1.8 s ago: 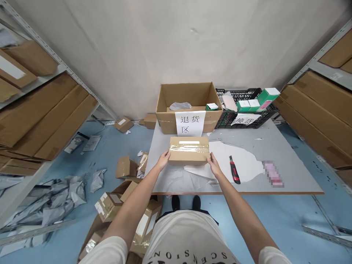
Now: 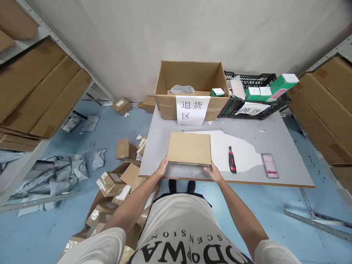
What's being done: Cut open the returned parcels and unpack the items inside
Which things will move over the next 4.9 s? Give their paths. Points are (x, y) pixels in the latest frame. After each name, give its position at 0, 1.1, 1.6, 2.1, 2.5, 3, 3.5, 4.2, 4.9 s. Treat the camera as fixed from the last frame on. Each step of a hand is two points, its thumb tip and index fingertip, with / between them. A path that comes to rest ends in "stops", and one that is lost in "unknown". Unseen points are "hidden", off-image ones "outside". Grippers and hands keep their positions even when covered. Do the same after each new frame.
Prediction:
red and black utility knife: (232, 161) (232, 161) (232, 161) (232, 161) (236, 154) (237, 151) (237, 158) (241, 163) (245, 162)
left hand: (167, 157)/(171, 152) (174, 143)/(175, 143) (175, 143)/(174, 143) (173, 142)/(170, 136) (178, 143)/(174, 134) (187, 157)/(184, 136) (184, 160)/(185, 134) stops
right hand: (205, 167)/(208, 156) (209, 145)/(214, 154) (209, 145)/(210, 150) (223, 149)/(223, 149) (228, 162)/(233, 159) (230, 159)/(234, 155) (226, 158)/(225, 149) (225, 159)/(223, 150) (226, 158)/(221, 151)

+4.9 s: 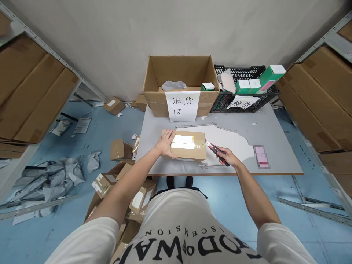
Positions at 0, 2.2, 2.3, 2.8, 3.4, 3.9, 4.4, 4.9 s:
small taped cardboard box: (184, 145) (182, 147) (182, 147) (181, 138) (182, 139) (182, 140) (180, 137) (177, 137)
red and black utility knife: (218, 153) (210, 142) (207, 141) (198, 122) (192, 115) (201, 141) (194, 129) (188, 126)
left hand: (177, 159)/(176, 133) (156, 125)/(169, 130) (156, 126)/(171, 133) (146, 140)/(161, 134) (148, 151)/(156, 147) (162, 127)/(175, 132) (157, 135)/(171, 135) (159, 142)/(169, 139)
right hand: (217, 152)/(213, 146) (211, 141)/(209, 141) (208, 139)/(207, 139) (199, 121)/(197, 119) (192, 113)/(191, 113) (202, 141)/(201, 142) (194, 128)/(194, 129) (189, 125)/(188, 125)

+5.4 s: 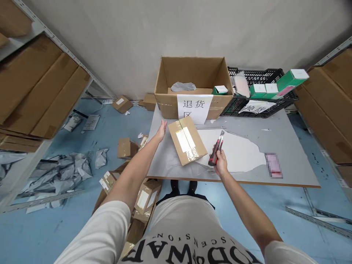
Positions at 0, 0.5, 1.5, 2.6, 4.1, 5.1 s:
red and black utility knife: (217, 149) (208, 156) (214, 136) (222, 151) (221, 145) (225, 146)
left hand: (161, 120)/(167, 120) (163, 116)/(175, 123) (168, 141)/(168, 143) (181, 157)/(180, 131) (183, 153)/(179, 130) (181, 153)/(179, 131)
right hand: (218, 150)/(216, 148) (211, 155)/(208, 154) (214, 134)/(213, 135) (220, 149)/(219, 149) (220, 144)/(220, 145) (224, 145)/(221, 145)

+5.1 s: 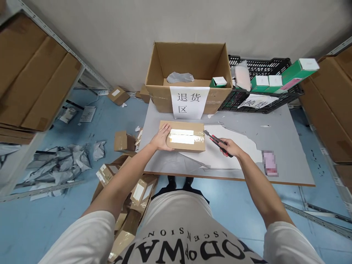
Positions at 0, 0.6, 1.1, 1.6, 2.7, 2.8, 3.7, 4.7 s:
red and black utility knife: (219, 144) (222, 159) (216, 150) (218, 145) (226, 161) (230, 158) (147, 144) (158, 148)
left hand: (173, 151)/(172, 127) (173, 151)/(172, 127) (173, 151)/(172, 127) (173, 151)/(172, 127) (173, 152)/(172, 127) (173, 154)/(171, 127) (168, 156)/(166, 144) (166, 150)/(167, 143)
right hand: (218, 143)/(215, 142) (222, 157)/(218, 153) (217, 147)/(214, 145) (216, 142)/(214, 143) (227, 157)/(224, 157) (232, 155)/(228, 152) (175, 136)/(172, 132) (186, 136)/(181, 134)

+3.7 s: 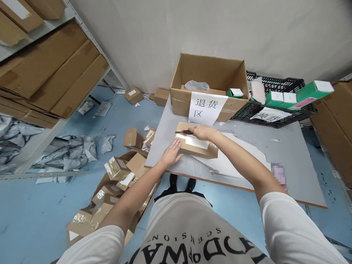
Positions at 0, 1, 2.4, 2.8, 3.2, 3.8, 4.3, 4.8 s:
red and black utility knife: (189, 133) (198, 136) (248, 150) (253, 152) (243, 157) (248, 168) stops
left hand: (183, 154)/(182, 142) (181, 149)/(182, 142) (182, 149)/(184, 142) (183, 150)/(184, 142) (183, 151)/(184, 143) (194, 156)/(196, 138) (193, 162)/(201, 144) (193, 163)/(200, 145)
right hand: (193, 135)/(189, 132) (203, 137)/(198, 135) (251, 157)/(244, 148) (250, 159)/(252, 155) (237, 167)/(242, 160) (219, 142)/(224, 129) (205, 142)/(203, 133) (213, 123)/(215, 123)

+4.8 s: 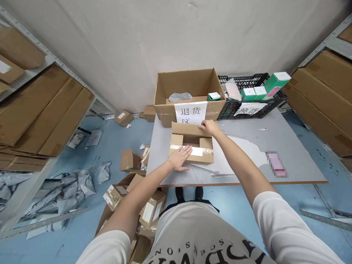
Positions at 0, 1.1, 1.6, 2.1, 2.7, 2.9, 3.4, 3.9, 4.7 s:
small taped cardboard box: (191, 147) (190, 152) (191, 152) (192, 151) (191, 152) (191, 151) (192, 151) (187, 146) (182, 150)
pink book: hidden (189, 152) (189, 152) (189, 152) (189, 152) (189, 152) (184, 153) (181, 149) (199, 136)
white foam sleeve: hidden (190, 152) (190, 152) (190, 152) (190, 152) (190, 152) (185, 153) (182, 148) (199, 138)
left hand: (190, 170)/(193, 150) (179, 149)/(177, 139) (185, 155)/(174, 139) unknown
right hand: (200, 127)/(202, 127) (196, 176)/(190, 172) (196, 152)/(204, 142) (217, 151)/(212, 147) (205, 149)/(199, 145) (196, 154)/(191, 153) (197, 160)/(196, 158) (195, 149)/(193, 148) (221, 142)/(215, 135)

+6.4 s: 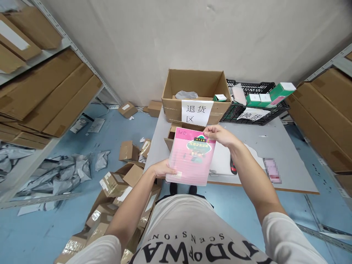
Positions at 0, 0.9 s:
pink book: (191, 156) (207, 119)
white foam sleeve: (190, 161) (183, 165)
left hand: (177, 175)/(183, 166) (161, 175)/(166, 170)
right hand: (203, 135)/(205, 137) (230, 99)/(232, 103)

